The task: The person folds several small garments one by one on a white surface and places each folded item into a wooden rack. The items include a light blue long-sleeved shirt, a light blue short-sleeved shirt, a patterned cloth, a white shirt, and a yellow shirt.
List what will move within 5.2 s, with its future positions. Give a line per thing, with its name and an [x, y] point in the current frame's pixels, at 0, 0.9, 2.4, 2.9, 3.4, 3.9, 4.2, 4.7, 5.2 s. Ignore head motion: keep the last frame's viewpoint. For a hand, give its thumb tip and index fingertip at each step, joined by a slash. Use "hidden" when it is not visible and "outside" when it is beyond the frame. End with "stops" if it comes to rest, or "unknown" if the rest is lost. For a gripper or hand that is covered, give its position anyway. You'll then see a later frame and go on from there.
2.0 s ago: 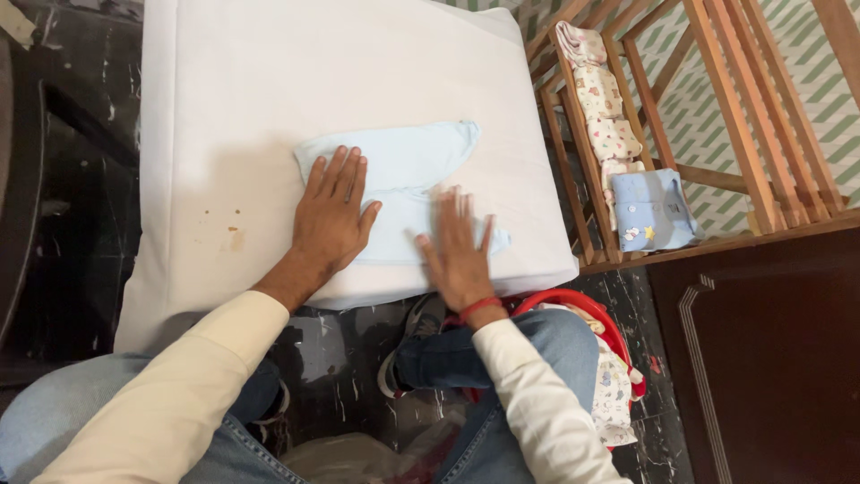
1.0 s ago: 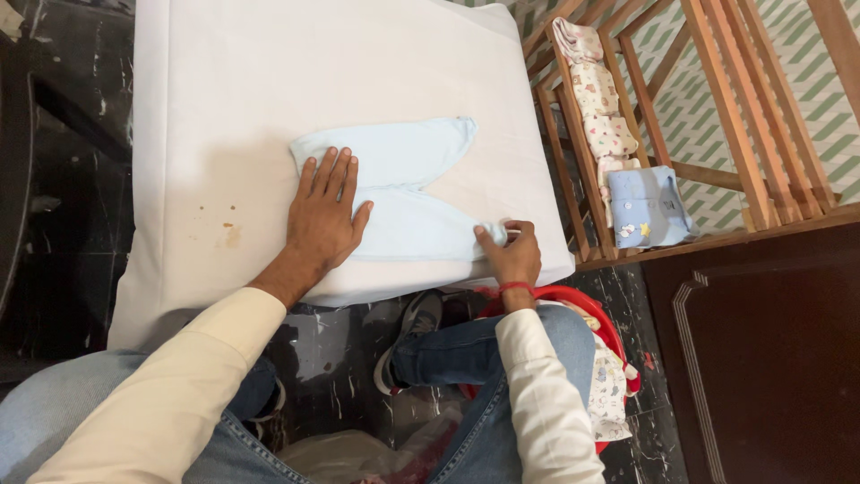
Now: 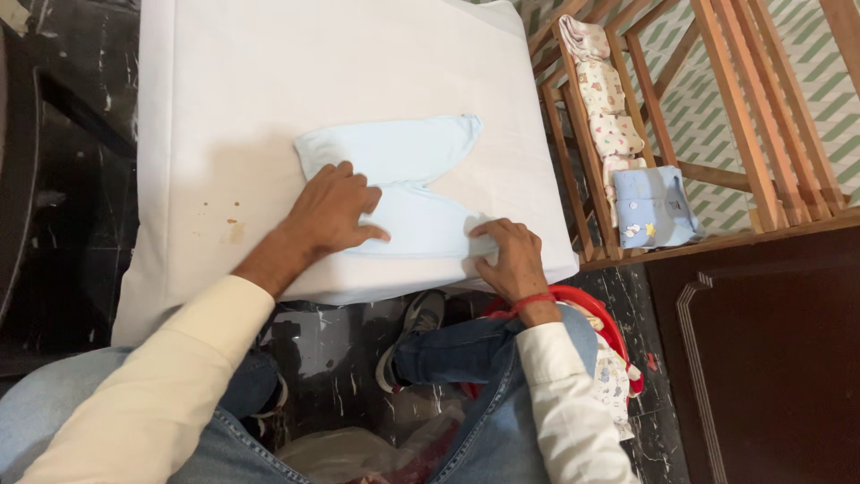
light blue baby pants: [400, 186] [398, 152] [390, 140] [390, 140] [391, 139] [379, 140] stops
left hand: [381, 243]/[361, 219] [336, 134]/[331, 132] [386, 189]/[364, 138] [389, 191]/[360, 136] [388, 190]/[358, 137] [390, 188]/[360, 136] [364, 155]/[352, 117] [325, 146]/[308, 133] [361, 114]/[337, 108]
right hand: [480, 259]/[477, 235] [483, 131]/[483, 127] [397, 151]/[396, 117] [472, 113]/[495, 105] [448, 116]/[466, 113] [396, 151]/[402, 131] [404, 145]/[406, 137] [406, 148]/[404, 141] [390, 139]/[399, 137]

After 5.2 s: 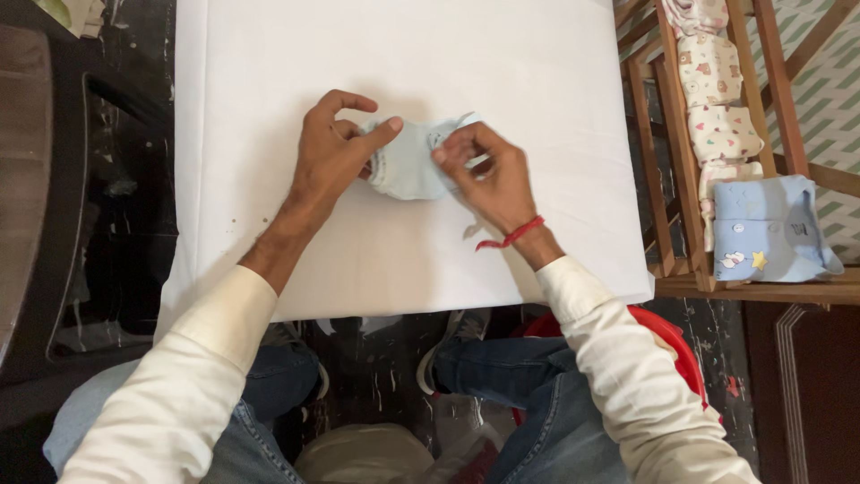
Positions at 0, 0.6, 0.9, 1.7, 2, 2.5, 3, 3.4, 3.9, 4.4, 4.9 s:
light blue baby pants: [414, 161] [459, 142] [458, 147] [442, 147] [438, 155] [438, 155] [458, 154] [492, 130] [716, 53] outside [711, 11]
left hand: [400, 125]/[375, 114] [449, 196]/[446, 155] [448, 229]/[450, 176] [424, 173]/[410, 118] [457, 225]/[443, 159] [448, 235]/[449, 167] [448, 215]/[447, 178] [463, 198]/[457, 168] [462, 212]/[456, 188] stops
right hand: [435, 154]/[447, 149] [489, 133]/[492, 131] [485, 142]/[498, 144] [465, 208]/[453, 183] [431, 164]/[438, 106] [456, 139]/[464, 101] [457, 166]/[493, 147] [504, 135]/[506, 134] [730, 68]/[719, 70] [755, 7]/[737, 5] [752, 4]/[733, 11]

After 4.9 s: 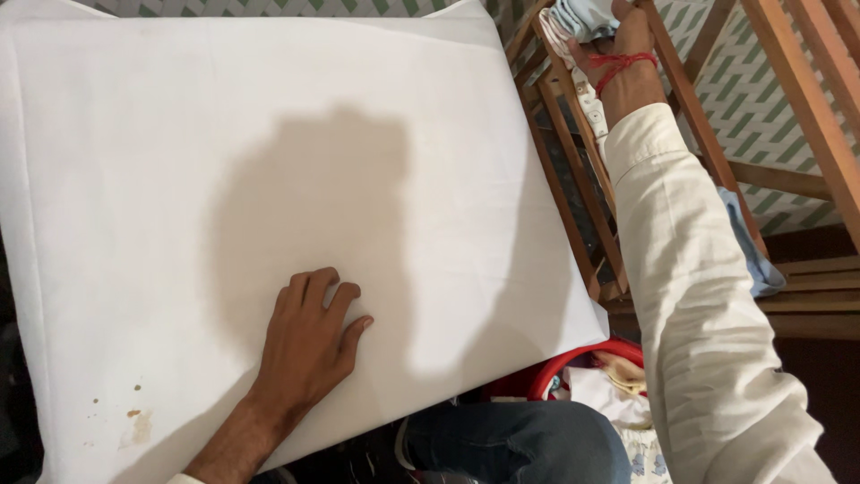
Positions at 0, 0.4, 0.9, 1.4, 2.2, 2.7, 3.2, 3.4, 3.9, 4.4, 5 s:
light blue baby pants: [586, 16] outside stops
white patterned baby pants: [642, 457] [642, 457] [642, 457] [642, 457] outside outside outside [737, 356] [446, 307] [327, 331] [327, 331]
left hand: [364, 321]/[353, 296] [370, 320]/[359, 294] [371, 347]/[363, 301] [353, 384]/[344, 350] [357, 386]/[349, 350] outside/[682, 466] [840, 404]/[833, 337] [781, 224]/[773, 174] [306, 293]/[332, 259] [246, 301]/[224, 260] [325, 320]/[264, 259]
right hand: [622, 3]/[608, 11] [618, 59]/[617, 56] [644, 385]/[634, 368] [634, 461]/[646, 435] outside outside outside outside [382, 401]/[378, 358] [302, 337]/[293, 301] [301, 285]/[297, 214]

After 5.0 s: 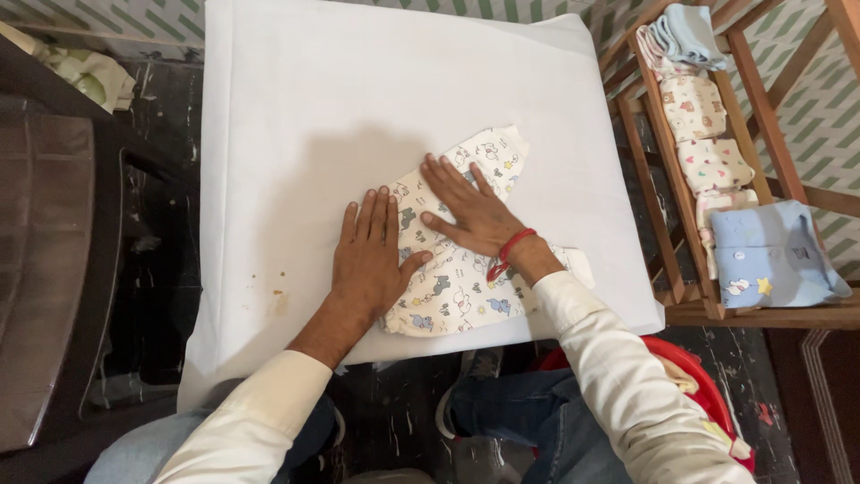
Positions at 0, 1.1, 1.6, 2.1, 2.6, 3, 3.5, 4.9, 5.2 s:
white patterned baby pants: [441, 249] [441, 249] [441, 249] [441, 249] [441, 249] [441, 249] [441, 249] [456, 257] [449, 235]
right hand: [421, 219]/[422, 168] [465, 180]/[472, 137] [427, 220]/[419, 177] [456, 193]/[457, 150] [473, 184]/[476, 143] [436, 220]/[427, 180] [480, 176]/[483, 137] [567, 308]/[562, 288] [601, 270]/[603, 257]

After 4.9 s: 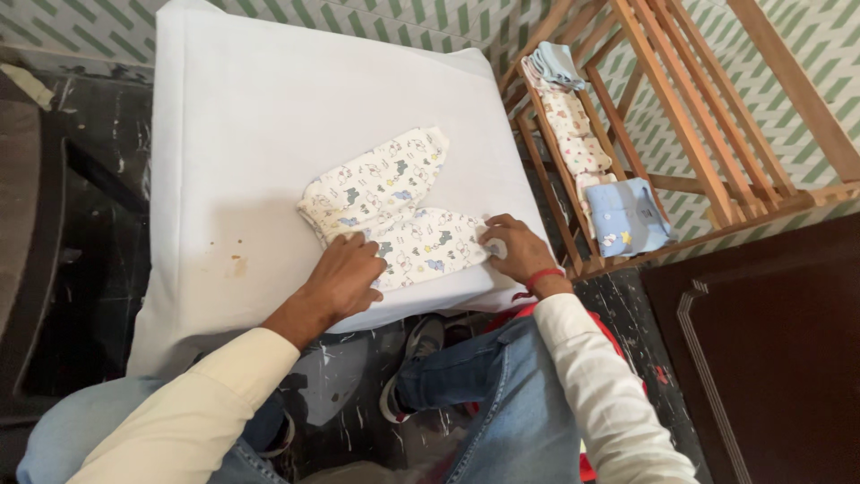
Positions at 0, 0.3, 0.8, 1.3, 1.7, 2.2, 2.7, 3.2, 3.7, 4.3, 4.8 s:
white patterned baby pants: [396, 215] [390, 194] [394, 180] [387, 174] [383, 168] [383, 168] [388, 172] [376, 163] [361, 172] [360, 183] [378, 166]
left hand: [375, 291]/[372, 278] [385, 250]/[380, 246] [338, 187]/[328, 178] [348, 183]/[331, 173] [372, 209]/[347, 174] [370, 216]/[344, 179] [371, 211]/[347, 177] [370, 213]/[346, 181] [360, 199]/[336, 172] [332, 196]/[309, 197] [343, 136]/[355, 160]
right hand: [490, 261]/[485, 245] [512, 225]/[512, 215] [455, 129]/[461, 117] [436, 131]/[447, 113] [362, 180]/[353, 150] [400, 148]/[401, 118] [434, 135]/[460, 141] [412, 127]/[427, 113] [379, 188]/[377, 175] [384, 191]/[380, 181] [407, 152]/[396, 167]

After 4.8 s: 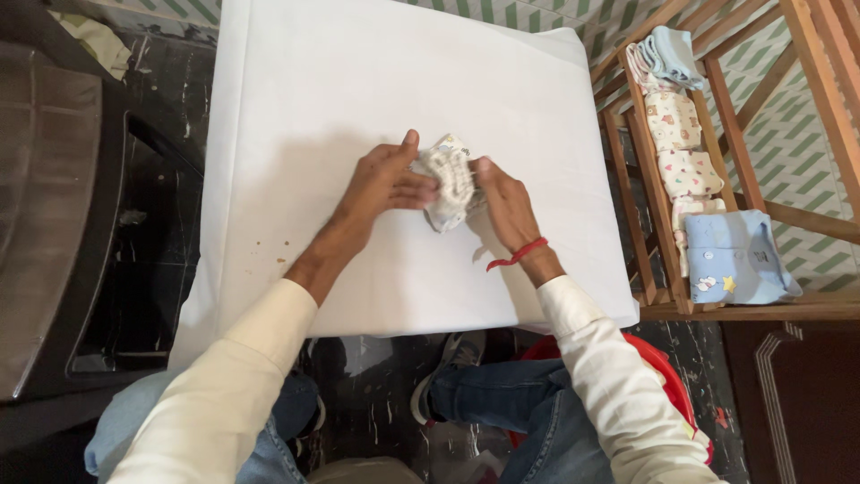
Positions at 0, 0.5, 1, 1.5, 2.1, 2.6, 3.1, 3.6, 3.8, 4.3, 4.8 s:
white patterned baby pants: [447, 181] [450, 167] [461, 169] [443, 173] [442, 181] [485, 147] [709, 123] [683, 122] [671, 122] stops
left hand: [412, 139]/[419, 162] [456, 222]/[459, 189] [462, 193]/[452, 171] [423, 199]/[425, 167] [422, 207]/[420, 174] [458, 207]/[452, 166] [456, 227]/[453, 207] [456, 227]/[450, 210] [455, 227]/[449, 210] [459, 233]/[454, 212] [467, 267]/[468, 247]
right hand: [481, 162]/[463, 173] [465, 173]/[481, 142] [475, 170]/[486, 143] [443, 201]/[448, 187] [448, 199]/[480, 179] [513, 158]/[556, 126] [737, 123]/[742, 122] [701, 120]/[745, 114] [681, 118]/[710, 101] [704, 150]/[746, 126] [664, 414]/[674, 398]

